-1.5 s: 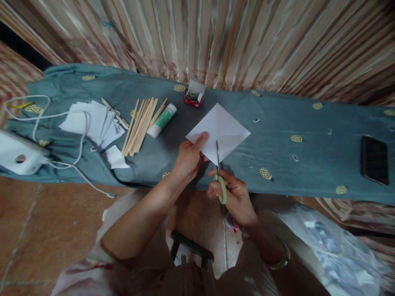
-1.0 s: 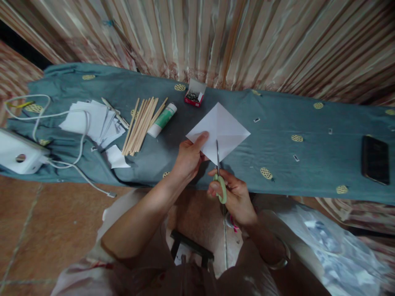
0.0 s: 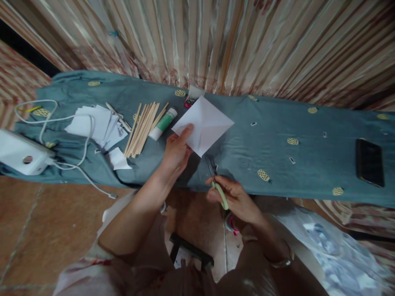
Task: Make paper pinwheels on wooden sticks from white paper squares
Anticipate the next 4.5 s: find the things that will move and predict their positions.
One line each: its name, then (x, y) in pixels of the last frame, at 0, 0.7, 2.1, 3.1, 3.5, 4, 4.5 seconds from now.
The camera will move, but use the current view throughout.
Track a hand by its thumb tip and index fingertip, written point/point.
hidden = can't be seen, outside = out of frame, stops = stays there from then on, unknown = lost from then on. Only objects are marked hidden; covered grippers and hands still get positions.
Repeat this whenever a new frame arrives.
white paper square: (202, 126) (230, 177) (233, 154) (210, 130) stops
green-handled scissors: (215, 181) (265, 156) (275, 149) (221, 177) stops
left hand: (193, 126)/(196, 125) (230, 171)/(228, 176) (239, 160)/(232, 160) (213, 138)/(208, 135) stops
right hand: (208, 192)/(206, 187) (244, 164)/(250, 156) (256, 149)/(260, 148) (214, 189)/(209, 184) stops

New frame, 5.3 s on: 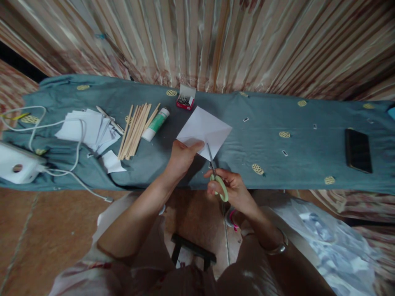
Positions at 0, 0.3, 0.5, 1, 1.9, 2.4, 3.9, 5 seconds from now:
white paper square: (204, 132) (206, 134) (205, 135) (207, 135) (206, 135) (203, 132) (226, 165) (239, 147)
green-handled scissors: (215, 173) (215, 172) (215, 172) (215, 171) (215, 171) (213, 175) (261, 145) (276, 144)
left hand: (205, 142)/(199, 144) (207, 144)/(200, 148) (207, 145)/(200, 149) (207, 146)/(201, 149) (206, 146)/(200, 151) (204, 143)/(199, 142) (224, 172)/(223, 169) (234, 168)/(228, 166)
right hand: (206, 184)/(205, 180) (206, 182)/(206, 179) (206, 182)/(207, 179) (206, 182)/(208, 179) (206, 182)/(207, 178) (204, 184)/(206, 182) (240, 149)/(247, 146) (255, 143)/(263, 142)

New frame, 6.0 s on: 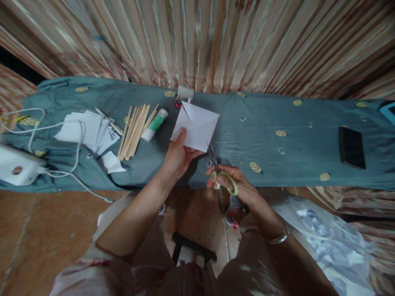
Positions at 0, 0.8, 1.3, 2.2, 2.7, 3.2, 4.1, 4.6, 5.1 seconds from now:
white paper square: (196, 127) (200, 129) (200, 129) (201, 131) (201, 131) (203, 133) stops
left hand: (186, 127)/(194, 125) (190, 130)/(199, 128) (190, 131)/(199, 128) (192, 132)/(200, 129) (193, 132)/(200, 130) (196, 134)/(204, 134) (197, 136)/(204, 136) stops
right hand: (215, 177)/(208, 176) (210, 178)/(209, 178) stops

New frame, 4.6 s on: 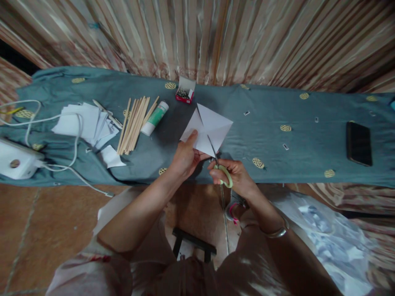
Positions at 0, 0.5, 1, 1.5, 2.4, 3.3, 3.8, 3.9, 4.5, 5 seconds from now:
white paper square: (207, 130) (205, 130) (198, 125) (221, 152) (218, 140) (207, 127) stops
green-handled scissors: (218, 163) (218, 164) (236, 165) (260, 146) (251, 144) (229, 166) stops
left hand: (198, 130)/(206, 130) (198, 127)/(203, 131) (191, 123)/(194, 122) (217, 145)/(215, 149) (229, 151)/(221, 146) (212, 139)/(207, 135) stops
right hand: (209, 172)/(212, 173) (211, 172)/(211, 176) (231, 173)/(225, 172) (241, 151)/(243, 147) (232, 146)/(237, 147) (224, 175)/(218, 177) (223, 175)/(219, 179) (223, 175)/(219, 180) (221, 175)/(220, 180) (220, 177)/(220, 179)

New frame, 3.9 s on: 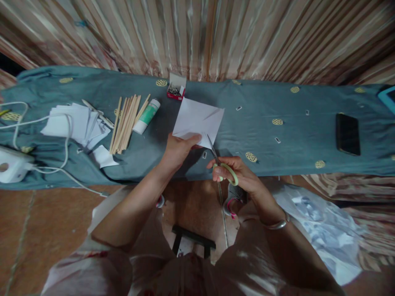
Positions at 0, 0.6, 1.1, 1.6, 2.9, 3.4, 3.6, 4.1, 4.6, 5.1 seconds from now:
white paper square: (199, 124) (199, 123) (196, 124) (200, 125) (201, 127) (200, 127) (200, 127) (198, 125) (202, 133) (205, 137)
green-handled scissors: (218, 161) (217, 161) (217, 161) (217, 160) (217, 159) (217, 159) (217, 159) (218, 166) (235, 145) (241, 138)
left hand: (203, 135)/(200, 130) (204, 135)/(199, 131) (203, 135)/(199, 129) (207, 137)/(202, 136) (206, 140)/(203, 137) (206, 140)/(203, 135) (206, 139)/(203, 135) (205, 136)/(200, 131) (210, 139)/(205, 136) (199, 134)/(195, 117)
right hand: (213, 169)/(212, 175) (212, 170)/(212, 175) (210, 172)/(212, 174) (209, 172)/(211, 172) (207, 172)/(211, 171) (206, 172)/(212, 171) (206, 171)/(212, 171) (207, 178)/(211, 173) (238, 153)/(241, 143) (247, 136)/(245, 132)

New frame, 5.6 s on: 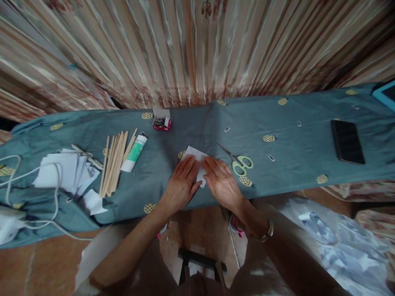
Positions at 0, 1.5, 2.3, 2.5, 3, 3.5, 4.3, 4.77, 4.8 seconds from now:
green and white glue stick: (135, 151) (135, 151) (135, 151) (136, 151) (143, 151) (189, 190) (217, 165) (224, 159) (224, 158)
white glue stick cap: (127, 166) (127, 166) (128, 166) (128, 166) (129, 166) (172, 209) (153, 168) (154, 164) (154, 164)
left hand: (202, 182)/(199, 163) (202, 201)/(199, 176) (154, 176)/(148, 160) (137, 164)/(129, 152) (138, 161)/(139, 156) (177, 200)/(185, 200) (157, 170)/(160, 161) (161, 165)/(156, 149) (164, 166)/(160, 152)
right hand: (206, 175)/(200, 163) (208, 175)/(203, 161) (205, 174)/(203, 163) (205, 174)/(203, 162) (203, 175)/(199, 163) (183, 201)/(181, 187) (214, 162)/(207, 165) (216, 166)/(212, 158) (216, 165)/(213, 157)

